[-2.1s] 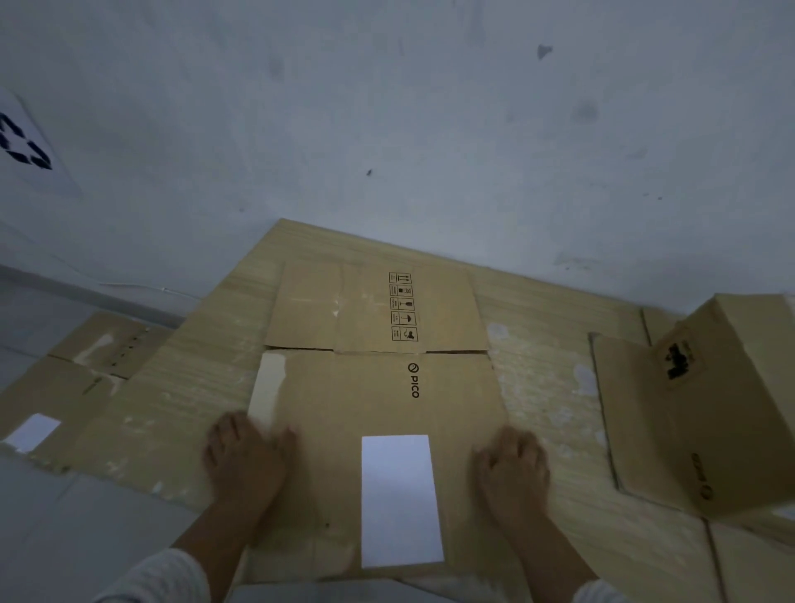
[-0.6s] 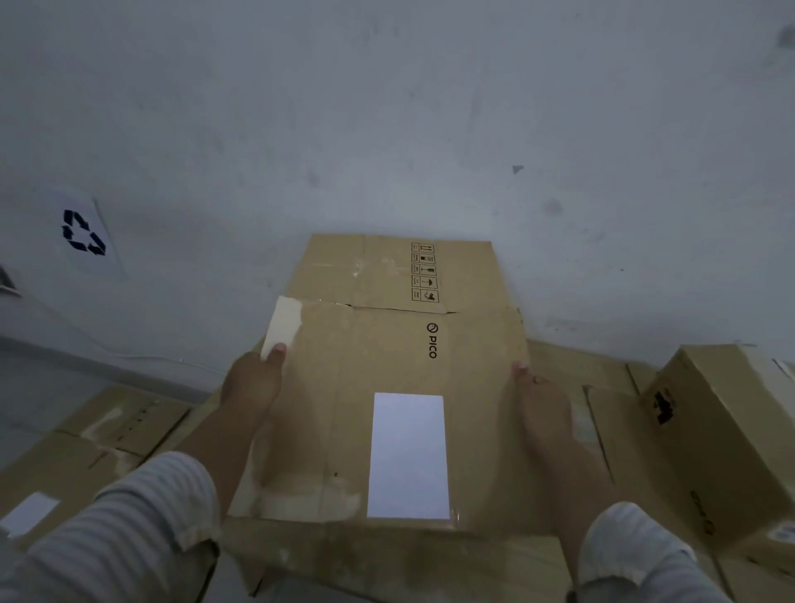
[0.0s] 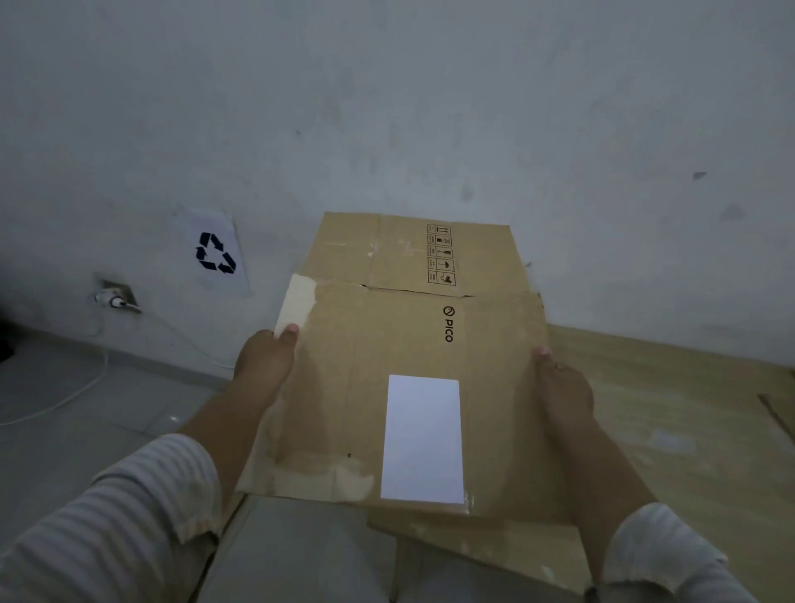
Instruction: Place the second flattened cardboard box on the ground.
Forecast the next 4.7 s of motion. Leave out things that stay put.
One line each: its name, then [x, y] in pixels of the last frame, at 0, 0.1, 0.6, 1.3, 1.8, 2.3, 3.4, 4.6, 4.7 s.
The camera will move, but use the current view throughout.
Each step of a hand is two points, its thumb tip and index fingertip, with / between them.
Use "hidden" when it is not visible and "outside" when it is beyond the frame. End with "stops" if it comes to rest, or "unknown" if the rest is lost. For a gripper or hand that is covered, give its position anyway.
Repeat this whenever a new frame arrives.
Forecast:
flattened cardboard box with white label: [412, 351] [390, 339] [279, 298] [150, 322] [111, 338] [132, 404] [194, 474] [190, 465] [190, 465]
left hand: [290, 320]/[278, 341] [270, 310]/[260, 329] [169, 275]/[169, 298] [66, 286]/[70, 302] [51, 312]/[54, 327] [86, 382]/[85, 395] [139, 484]/[140, 482] [150, 479]/[152, 466] [152, 468]/[157, 453]
right hand: [546, 347]/[534, 383] [517, 335]/[507, 367] [375, 282]/[375, 313] [214, 328]/[211, 350] [149, 334]/[148, 361] [169, 424]/[157, 430] [214, 504]/[233, 487] [200, 491]/[219, 479] [185, 475]/[204, 461]

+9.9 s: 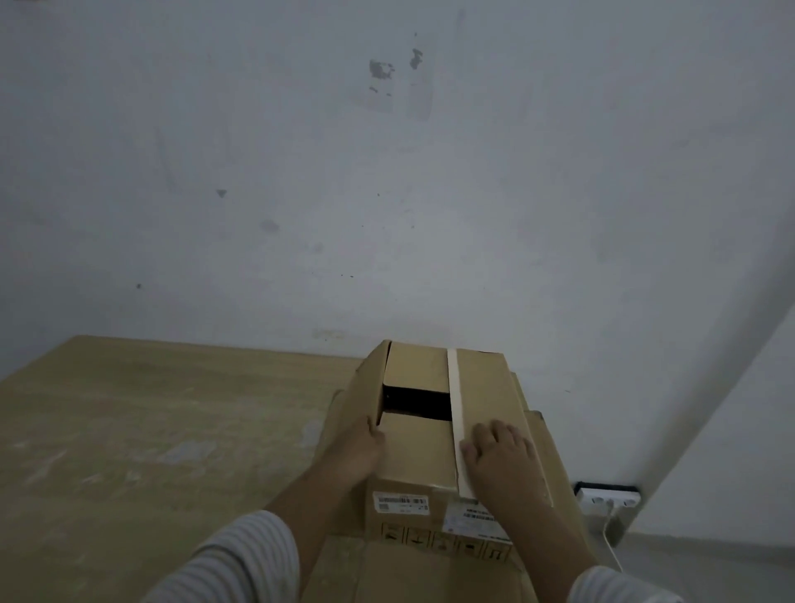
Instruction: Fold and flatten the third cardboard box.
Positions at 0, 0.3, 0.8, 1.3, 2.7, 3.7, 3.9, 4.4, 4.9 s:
cardboard box with UN 3481 marking: [432, 445] [432, 447] [446, 447] [441, 447] [442, 442] [440, 449] [439, 452] [439, 444] [451, 437]
left hand: [380, 426]/[375, 426] [375, 418]/[366, 405] [372, 418]/[368, 405] [375, 417]/[364, 403] [371, 441]/[359, 423] [376, 390]/[369, 368] [377, 393]/[369, 371] [352, 404]/[346, 437] [339, 384]/[373, 403]
right hand: [469, 437]/[478, 430] [444, 444]/[468, 421] [551, 399]/[558, 370] [526, 430]/[517, 432] [464, 501]/[468, 491] [478, 357]/[480, 342] [480, 352]/[482, 359] [536, 391]/[545, 408] [568, 380]/[547, 381]

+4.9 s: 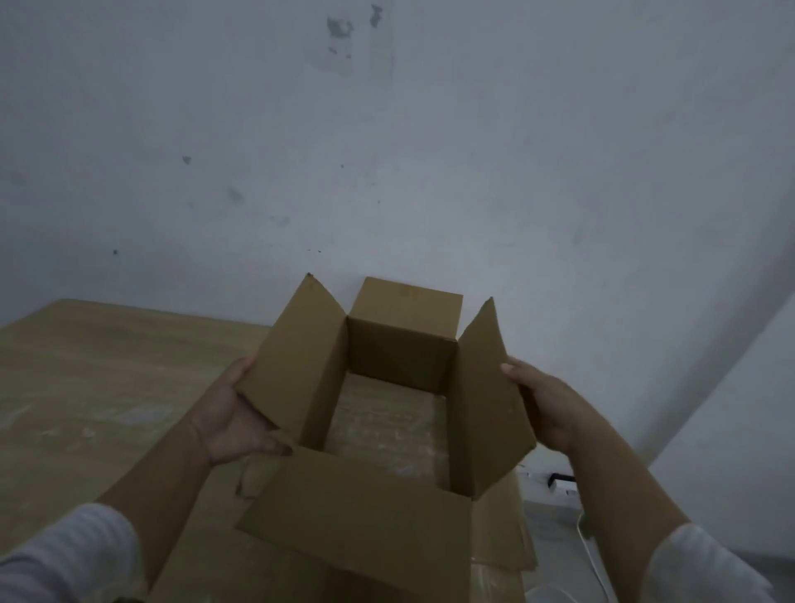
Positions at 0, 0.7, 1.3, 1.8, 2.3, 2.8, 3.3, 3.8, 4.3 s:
cardboard box with UN 3481 marking: [395, 416] [402, 436] [408, 401] [214, 450] [214, 444] [252, 428] [254, 430] [233, 433] [227, 442]
left hand: [261, 354]/[298, 375] [404, 350]/[398, 367] [390, 347]/[398, 334] [161, 392]/[164, 379] [139, 412]/[144, 390] [251, 401]/[249, 380] [252, 396]/[253, 378] [176, 435]/[178, 419] [153, 448]/[114, 436]
right hand: [499, 364]/[483, 365] [432, 426]/[412, 440] [413, 370]/[408, 366] [151, 424]/[185, 414] [153, 463]/[185, 444] [269, 401]/[287, 382] [277, 406]/[303, 398] [264, 447]/[300, 431] [300, 464]/[333, 454]

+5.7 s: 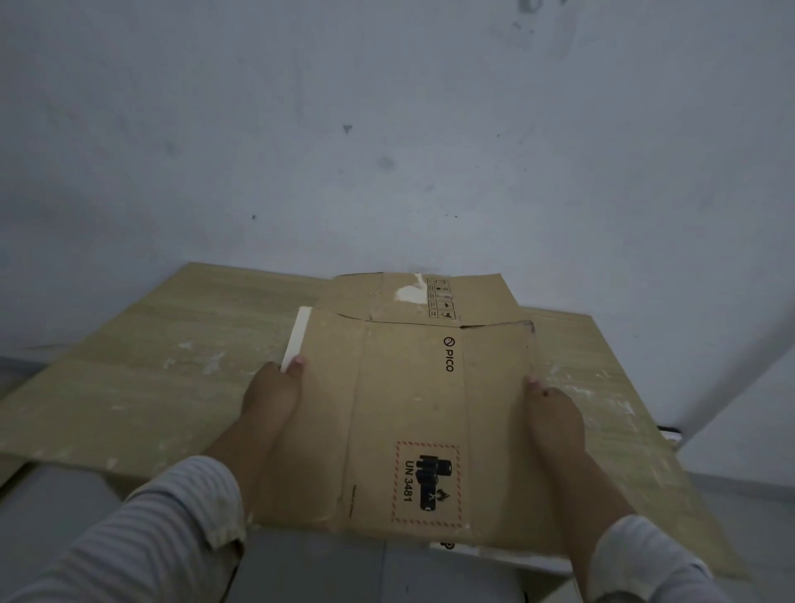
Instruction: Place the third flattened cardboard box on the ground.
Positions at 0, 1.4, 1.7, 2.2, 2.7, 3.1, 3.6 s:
cardboard box with UN 3481 marking: [412, 385] outside outside outside outside outside outside
left hand: [298, 353]/[280, 371] outside outside outside outside outside outside
right hand: [536, 375]/[536, 401] [114, 352]/[147, 387] [68, 290]/[103, 321] outside outside outside outside

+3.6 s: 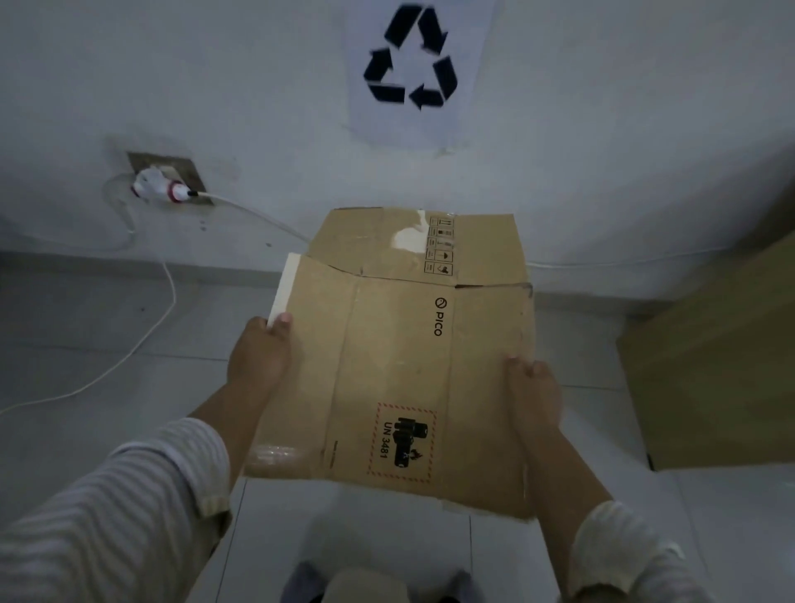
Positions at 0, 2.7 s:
cardboard box with UN 3481 marking: [402, 348] [390, 396]
left hand: [280, 310]/[269, 329] [339, 423]/[328, 409]
right hand: [516, 354]/[515, 373] [437, 429]/[446, 415]

